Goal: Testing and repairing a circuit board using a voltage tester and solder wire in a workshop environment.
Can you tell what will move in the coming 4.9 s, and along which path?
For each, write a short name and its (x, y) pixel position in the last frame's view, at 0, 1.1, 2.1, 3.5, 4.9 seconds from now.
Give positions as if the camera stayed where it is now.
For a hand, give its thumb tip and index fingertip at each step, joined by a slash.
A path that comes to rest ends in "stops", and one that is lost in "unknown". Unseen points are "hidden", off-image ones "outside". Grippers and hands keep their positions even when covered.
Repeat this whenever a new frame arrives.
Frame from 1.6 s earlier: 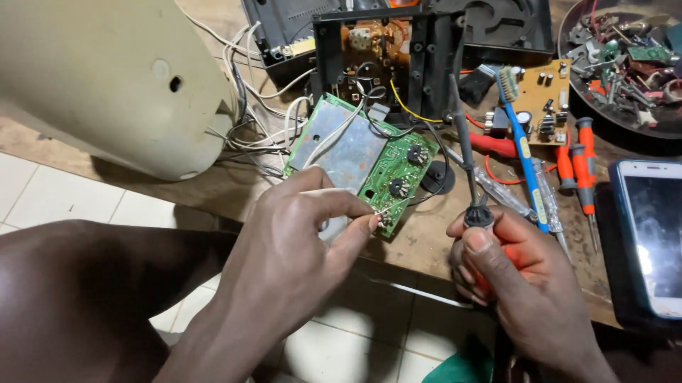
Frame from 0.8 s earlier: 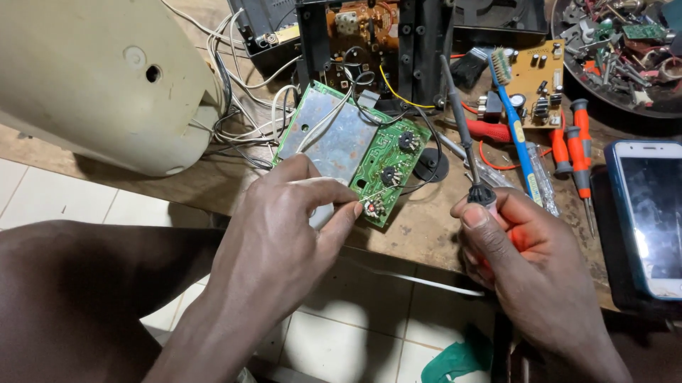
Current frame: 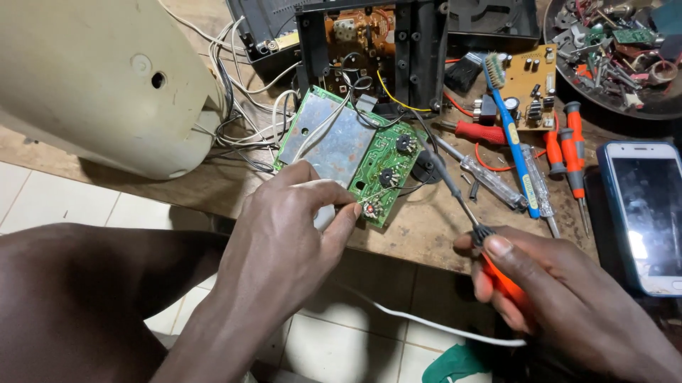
orange-handled soldering iron: (482, 234) (478, 272) (463, 280) (443, 284) (423, 288)
white spool of solder wire: (324, 216) (328, 218) (330, 221) (336, 219) (338, 215)
left hand: (353, 209)/(352, 204) (355, 210)/(353, 206) (353, 214)/(360, 197) (358, 212)/(363, 193) (364, 201)/(362, 186)
right hand: (488, 238)/(470, 286) (485, 273)/(499, 343) (468, 291)/(490, 350) (436, 302)/(467, 332) (407, 309)/(446, 321)

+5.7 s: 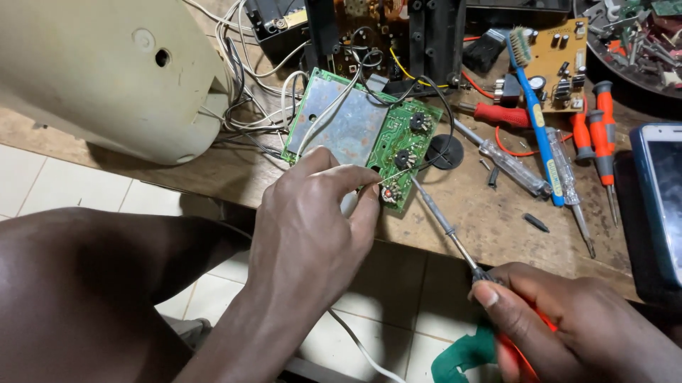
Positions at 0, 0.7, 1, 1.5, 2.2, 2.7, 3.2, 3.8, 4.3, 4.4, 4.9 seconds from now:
orange-handled soldering iron: (481, 277) (523, 186) (507, 130) (485, 132) (474, 155) (469, 158) (469, 158) (495, 154) (457, 165) stops
thin black wire: (450, 116) (450, 116) (450, 116) (451, 117) (442, 132) (443, 133) (454, 124) (456, 121) (436, 120) stops
right hand: (475, 294)/(492, 330) (485, 205)/(498, 202) (454, 148)/(484, 116) (442, 149)/(455, 127) (436, 184)/(443, 163) (433, 182)/(443, 162) (433, 182)/(440, 171) (451, 169)/(468, 156) (438, 178)/(448, 159) (435, 182)/(447, 164) (427, 185)/(437, 173)

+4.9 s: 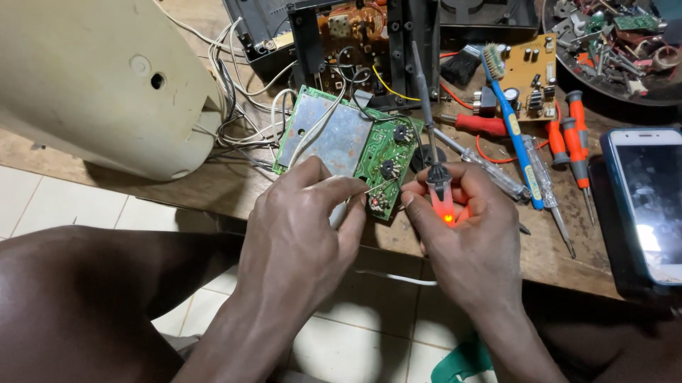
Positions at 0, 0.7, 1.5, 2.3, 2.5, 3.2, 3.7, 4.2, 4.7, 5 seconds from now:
orange-handled soldering iron: (438, 177) (438, 165) (430, 166) (429, 165) (435, 168) (453, 178) (475, 189) (467, 188) (456, 196) (450, 201)
white spool of solder wire: (338, 214) (341, 216) (339, 195) (340, 195) (339, 196) (339, 196) hidden hidden hidden hidden
thin black wire: (415, 130) (416, 132) (416, 130) (411, 129) (414, 129) (423, 130) (430, 134) stops
left hand: (360, 201)/(364, 186) (364, 204)/(365, 188) (363, 202)/(366, 187) (344, 215)/(386, 180) (345, 216)/(384, 179) (352, 216)/(385, 179) (348, 217)/(381, 179) (351, 219)/(382, 179) (361, 216)/(384, 181) (358, 216)/(383, 179)
right hand: (410, 193)/(419, 182) (408, 178)/(420, 175) (407, 174)/(408, 181) (406, 174)/(407, 178) (408, 178)/(412, 173) (420, 190)/(429, 173) (441, 198)/(448, 176) (433, 203)/(443, 182) (428, 209)/(436, 188) (424, 214)/(429, 200)

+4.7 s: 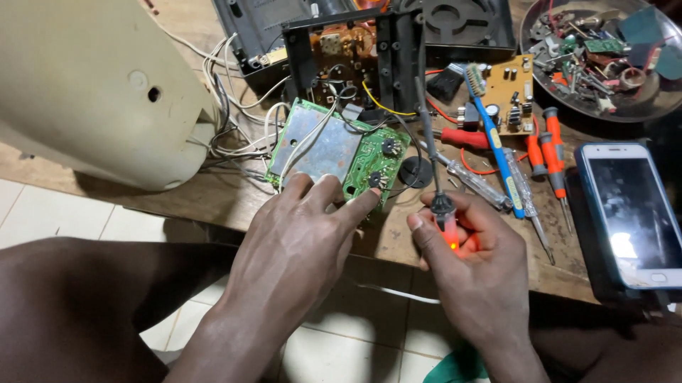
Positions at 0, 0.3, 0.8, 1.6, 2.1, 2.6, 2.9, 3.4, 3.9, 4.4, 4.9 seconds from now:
orange-handled soldering iron: (441, 205) (436, 209) (526, 187) (530, 186) (482, 195) (469, 201) (458, 198) (455, 184) (475, 201) stops
white spool of solder wire: hidden hidden hidden (329, 227) (323, 220) (327, 224) (330, 224) (332, 226) (330, 226) (336, 230) (348, 240)
left hand: (351, 225)/(373, 191) (349, 224)/(373, 189) (347, 227)/(372, 192) (344, 215)/(352, 202) (353, 205)/(351, 201) (360, 207)/(358, 204) (363, 209)/(363, 205) (364, 212)/(363, 209) (363, 210)/(362, 206) (368, 216)/(366, 209) (380, 224)/(375, 223)
right hand: (416, 218)/(423, 198) (411, 222)/(416, 209) (487, 192)/(498, 179) (499, 192)/(506, 179) (450, 201)/(451, 196) (438, 208)/(439, 201) (420, 210)/(429, 199) (406, 196)/(425, 184) (425, 207)/(433, 198) (426, 211)/(439, 205) (427, 212)/(443, 204)

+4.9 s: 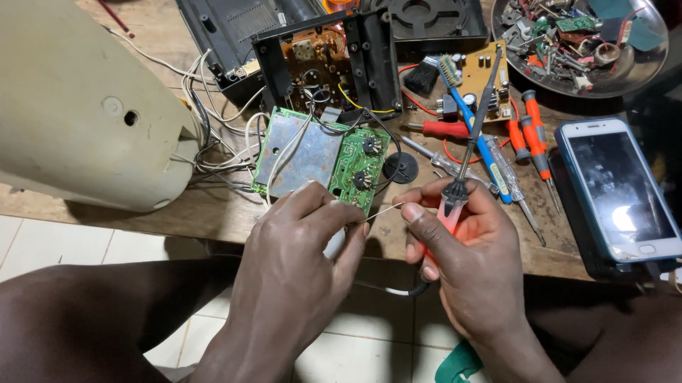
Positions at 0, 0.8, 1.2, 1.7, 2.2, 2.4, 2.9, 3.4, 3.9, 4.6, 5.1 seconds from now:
orange-handled soldering iron: (455, 193) (480, 190) (481, 188) (497, 183) (500, 186) (499, 186) (509, 184) (508, 182) (517, 182) (530, 176) (528, 179)
white spool of solder wire: (334, 244) (342, 271) (329, 236) (339, 218) (337, 223) (341, 224) (344, 227) (340, 226) (331, 218) (353, 217) (341, 226)
left hand: (363, 225)/(359, 224) (375, 209)/(379, 229) (344, 191)/(349, 185) (344, 209)/(359, 172) (351, 233)/(364, 184) (352, 230)/(369, 184) (348, 215)/(370, 190) (355, 216)/(361, 186) (355, 217)/(355, 181) (340, 234)/(380, 165) (382, 245)/(380, 187)
right hand: (410, 208)/(425, 199) (433, 198)/(446, 195) (434, 199)/(446, 194) (454, 198)/(468, 188) (459, 207)/(471, 190) (459, 205)/(471, 192) (469, 203)/(478, 189) (467, 200)/(479, 186) (472, 200)/(485, 189) (489, 188)/(505, 173) (483, 191)/(499, 178)

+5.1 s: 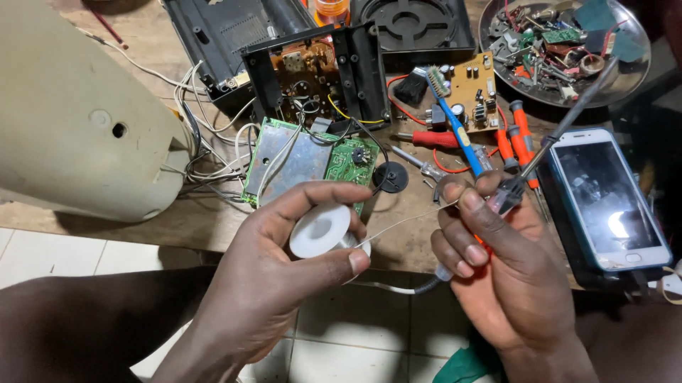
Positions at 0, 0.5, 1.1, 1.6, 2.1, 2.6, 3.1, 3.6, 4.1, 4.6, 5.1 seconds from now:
orange-handled soldering iron: (510, 189) (500, 195) (482, 201) (468, 198) (430, 185) (431, 182) (441, 198) (425, 168) (431, 181) (428, 186) (425, 188)
white spool of solder wire: (327, 236) (325, 251) (320, 259) (282, 235) (287, 236) (285, 232) (282, 237) (285, 240) (285, 238) (288, 240) (292, 242)
thin black wire: (384, 154) (384, 154) (384, 154) (384, 154) (384, 154) (384, 154) (384, 154) (384, 157) (383, 165) (388, 172) (388, 173)
left hand: (367, 256)/(366, 197) (373, 259)/(372, 237) (367, 242)/(366, 249) (326, 222)/(327, 219) (321, 223)/(320, 220) (316, 221)/(317, 220) (315, 224)/(316, 218) (314, 228)/(317, 219) (310, 225)/(313, 222) (311, 226)/(315, 218) (310, 224)/(322, 209)
right hand: (467, 201)/(483, 188) (446, 201)/(470, 197) (427, 208)/(453, 207) (419, 208)/(441, 205) (388, 196)/(402, 184) (411, 191)/(402, 180) (425, 195)/(408, 203) (381, 181)/(400, 169) (383, 198)/(406, 193) (382, 203)/(404, 200) (382, 205)/(402, 198)

